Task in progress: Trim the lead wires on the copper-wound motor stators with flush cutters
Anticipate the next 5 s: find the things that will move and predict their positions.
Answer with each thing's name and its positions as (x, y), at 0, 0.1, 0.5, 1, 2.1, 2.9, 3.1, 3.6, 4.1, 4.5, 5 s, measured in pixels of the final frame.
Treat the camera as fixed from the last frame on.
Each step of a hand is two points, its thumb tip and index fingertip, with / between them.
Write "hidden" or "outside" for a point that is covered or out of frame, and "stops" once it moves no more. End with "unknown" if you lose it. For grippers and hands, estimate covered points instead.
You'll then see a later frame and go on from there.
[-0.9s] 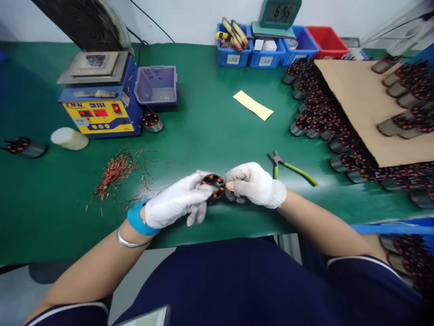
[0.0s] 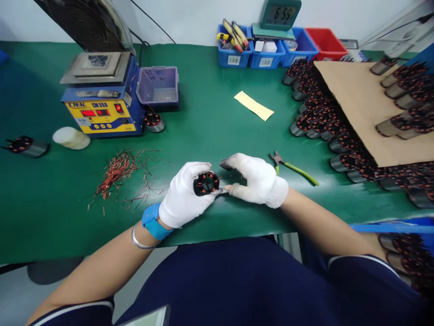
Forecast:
green-handled flush cutters: (284, 168) (284, 168) (281, 170) (280, 172) (238, 196) (275, 178) stops
copper-wound motor stator: (206, 184) (208, 185) (205, 185) (209, 183) (208, 182) (231, 164) (339, 126) hidden hidden hidden hidden
copper-wound motor stator: (154, 121) (154, 121) (154, 121) (154, 121) (154, 121) (154, 121) (154, 121) (154, 125) (217, 188) (218, 191) (213, 189)
left hand: (218, 190)/(210, 170) (219, 191)/(211, 170) (218, 194)/(210, 176) (215, 183)/(213, 183) (217, 181)/(215, 182) (175, 149)/(164, 140) (184, 148)/(164, 134) (162, 127)/(151, 120) (211, 196)/(216, 190) (226, 199)/(216, 158) (218, 196)/(211, 155)
right hand: (225, 186)/(221, 169) (225, 185)/(219, 174) (280, 173)/(279, 165) (288, 185)/(287, 171) (235, 210)/(224, 196) (225, 172)/(225, 151) (334, 120)/(346, 107) (314, 130)/(334, 99) (251, 210)/(250, 182) (235, 193)/(235, 195) (230, 201)/(230, 204)

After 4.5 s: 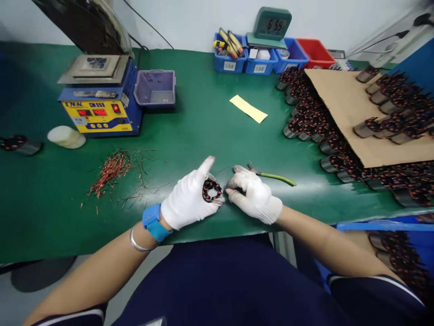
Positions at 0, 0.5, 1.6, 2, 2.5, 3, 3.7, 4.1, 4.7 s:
copper-wound motor stator: (212, 190) (208, 188) (209, 184) (206, 183) (208, 187) (208, 188) (212, 191) (215, 190) (215, 192)
left hand: (220, 198)/(211, 158) (212, 195)/(207, 155) (220, 192)/(199, 152) (217, 195)/(199, 151) (216, 198)/(205, 156) (214, 199)/(207, 157) (225, 198)/(221, 184) stops
right hand: (229, 192)/(229, 195) (224, 200)/(224, 203) (222, 174)/(222, 176) (211, 176)/(211, 170) (224, 170)/(227, 162) (222, 200)/(223, 189) (232, 187)/(237, 191) (226, 170)/(227, 174) (229, 193)/(223, 195)

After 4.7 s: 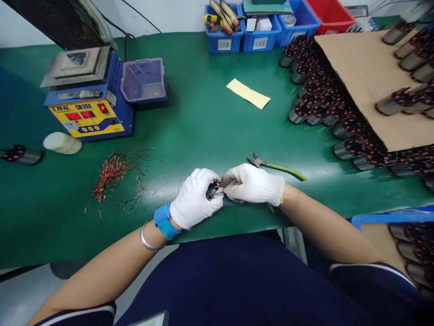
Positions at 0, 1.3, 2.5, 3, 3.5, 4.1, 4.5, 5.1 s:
green-handled flush cutters: (267, 168) (267, 168) (267, 168) (267, 168) (267, 168) (271, 171) (256, 179) (226, 196)
copper-wound motor stator: (214, 190) (211, 188) (210, 196) (202, 179) (198, 181) stops
left hand: (217, 192)/(219, 184) (201, 174)/(215, 179) unknown
right hand: (228, 191)/(222, 193) (221, 185)/(226, 192) (216, 198)/(216, 197) (224, 176)/(227, 158) unknown

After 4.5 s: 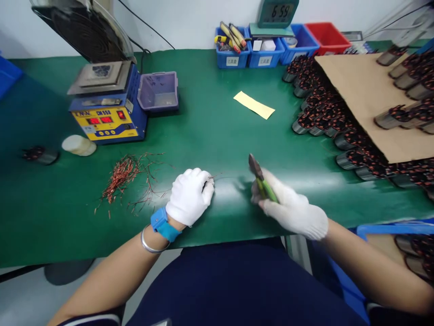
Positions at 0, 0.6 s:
green-handled flush cutters: (263, 185) (234, 200)

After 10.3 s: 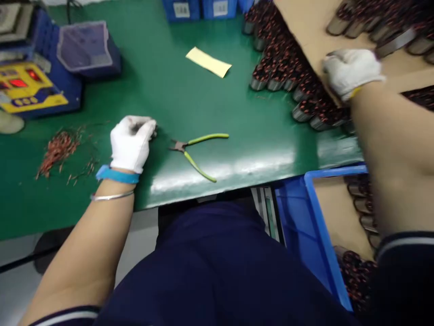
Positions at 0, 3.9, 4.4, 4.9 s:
right hand: (325, 62)/(326, 71) outside (321, 3)/outside (325, 1)/outside

